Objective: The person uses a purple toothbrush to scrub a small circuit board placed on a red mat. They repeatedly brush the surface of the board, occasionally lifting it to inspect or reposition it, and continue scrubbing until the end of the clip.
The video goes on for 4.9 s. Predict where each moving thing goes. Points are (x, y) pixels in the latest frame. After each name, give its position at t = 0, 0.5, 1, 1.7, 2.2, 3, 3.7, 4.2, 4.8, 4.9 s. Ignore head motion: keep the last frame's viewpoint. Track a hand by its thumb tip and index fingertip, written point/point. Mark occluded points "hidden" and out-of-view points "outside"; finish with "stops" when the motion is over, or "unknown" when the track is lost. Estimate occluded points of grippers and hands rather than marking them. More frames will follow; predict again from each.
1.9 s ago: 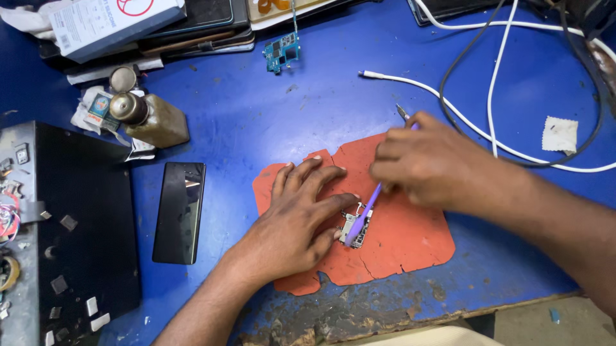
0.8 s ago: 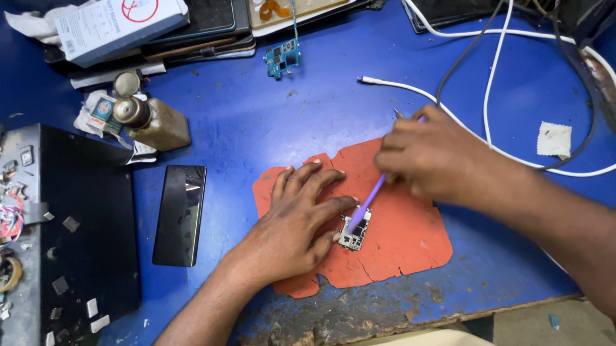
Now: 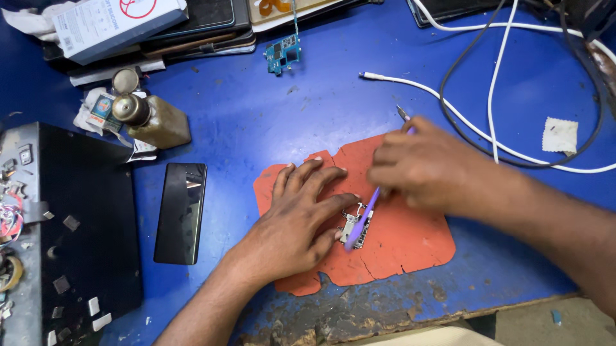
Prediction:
purple toothbrush: (370, 207) (374, 202) (384, 191) (378, 189) (373, 201) (372, 197) (367, 214) (381, 186) (378, 198) (380, 188)
right hand: (401, 187)/(392, 186) (412, 188)/(392, 185) (413, 176)/(393, 171) (411, 180)/(394, 171) (406, 187)/(392, 182) (404, 188)/(382, 182) (403, 192)/(389, 186) (401, 175)/(396, 174) (406, 187)/(387, 181) (409, 179)/(390, 174)

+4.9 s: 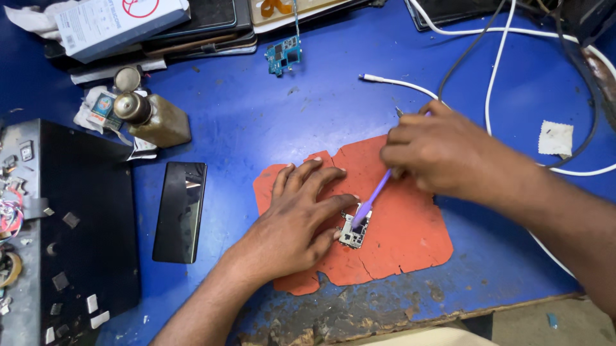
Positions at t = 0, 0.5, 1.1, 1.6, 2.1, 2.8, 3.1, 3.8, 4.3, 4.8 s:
purple toothbrush: (378, 189) (370, 208) (370, 214) (378, 200) (376, 191) (379, 184) (378, 185) (375, 191) (370, 207) (373, 210)
right hand: (407, 180)/(389, 175) (398, 189)/(391, 185) (409, 191)/(387, 185) (414, 187)/(391, 180) (407, 185)/(384, 177) (399, 173)/(395, 172) (405, 176)/(393, 176) (407, 185)/(381, 176) (397, 192)/(387, 186) (412, 190)/(394, 187)

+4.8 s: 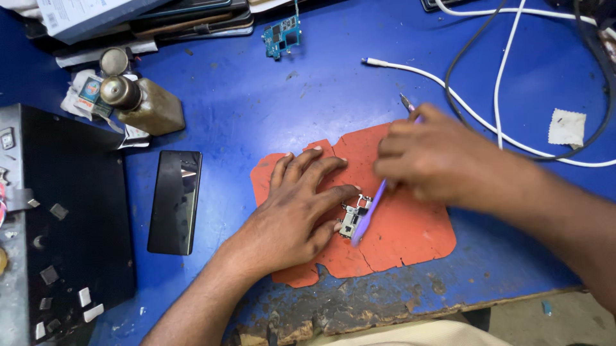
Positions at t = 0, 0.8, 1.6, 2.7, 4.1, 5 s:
purple toothbrush: (374, 202) (376, 184) (373, 183) (368, 198) (367, 192) (363, 208)
left hand: (329, 224)/(353, 194) (328, 227)/(352, 195) (330, 228)/(352, 192) (330, 227)/(355, 194) (320, 212)/(354, 190) (318, 213)/(355, 190)
right hand: (416, 181)/(397, 178) (405, 169)/(395, 168) (389, 175)/(391, 159) (391, 180)/(394, 173) (397, 180)/(387, 177) (385, 184)/(387, 179)

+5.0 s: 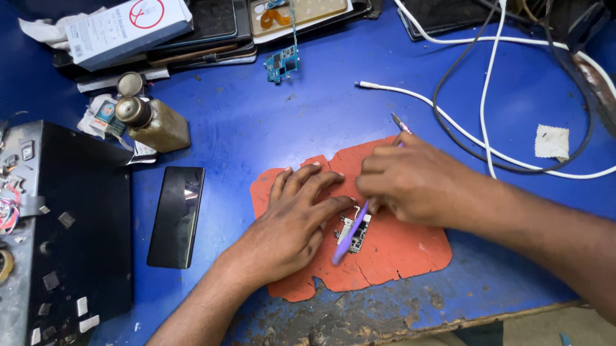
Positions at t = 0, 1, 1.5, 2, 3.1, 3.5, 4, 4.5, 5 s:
purple toothbrush: (359, 219) (372, 196) (366, 213) (368, 207) (380, 193) (374, 208) (382, 194) (369, 210) (384, 180)
left hand: (315, 224)/(351, 201) (325, 224)/(349, 203) (324, 225)/(350, 201) (324, 225)/(350, 201) (324, 226)/(349, 202) (325, 225)/(349, 202) (323, 226)/(349, 202) (325, 225)/(351, 202) (329, 246)/(350, 203)
right hand: (379, 195)/(381, 190) (398, 186)/(386, 182) (389, 190)/(388, 187) (391, 190)/(389, 184) (393, 180)/(398, 175) (400, 186)/(394, 186) (392, 182)/(397, 179) (394, 186)/(390, 183) (408, 164)/(411, 159)

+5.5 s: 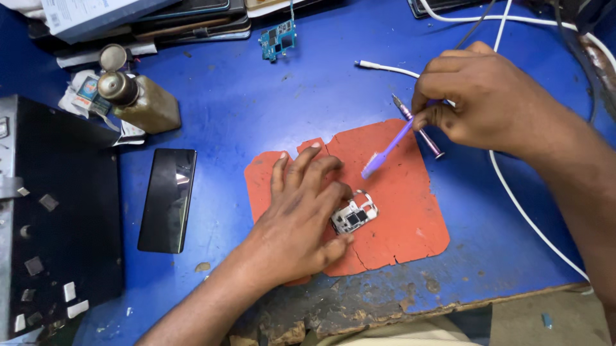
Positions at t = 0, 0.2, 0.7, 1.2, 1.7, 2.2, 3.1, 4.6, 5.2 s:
purple toothbrush: (396, 140) (377, 190) (376, 178) (368, 195) (360, 196) (369, 175) (359, 184) stops
left hand: (348, 242)/(341, 199) (328, 232)/(350, 203) (332, 229)/(340, 202) (328, 222)/(343, 201) (314, 213)/(343, 197) (317, 209)/(342, 198) (309, 204)/(337, 195) (304, 211)/(338, 199) (307, 210)/(338, 199)
right hand: (428, 123)/(426, 115) (401, 167)/(393, 155) (384, 164)/(383, 163) (387, 176)/(385, 170) (389, 172)/(383, 169) (390, 161)/(382, 160) (391, 169)/(381, 163) (388, 170)/(382, 167) (392, 171)/(385, 168)

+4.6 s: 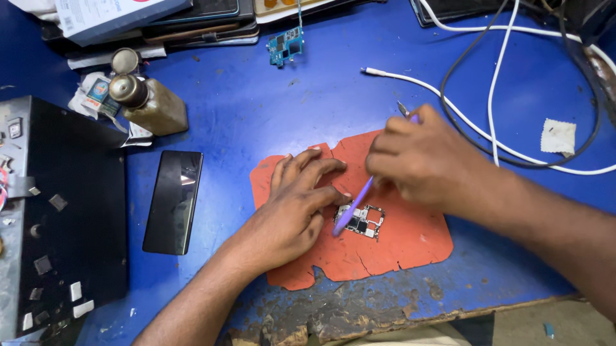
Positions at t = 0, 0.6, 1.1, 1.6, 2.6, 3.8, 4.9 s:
purple toothbrush: (363, 193) (367, 193) (367, 201) (380, 177) (373, 203) (364, 199) (381, 174)
right hand: (394, 177)/(388, 173) (397, 177)/(391, 174) (405, 177)/(393, 172) (397, 166)/(395, 162) (405, 180)/(392, 174) (401, 179)/(389, 174) (399, 161)/(395, 160)

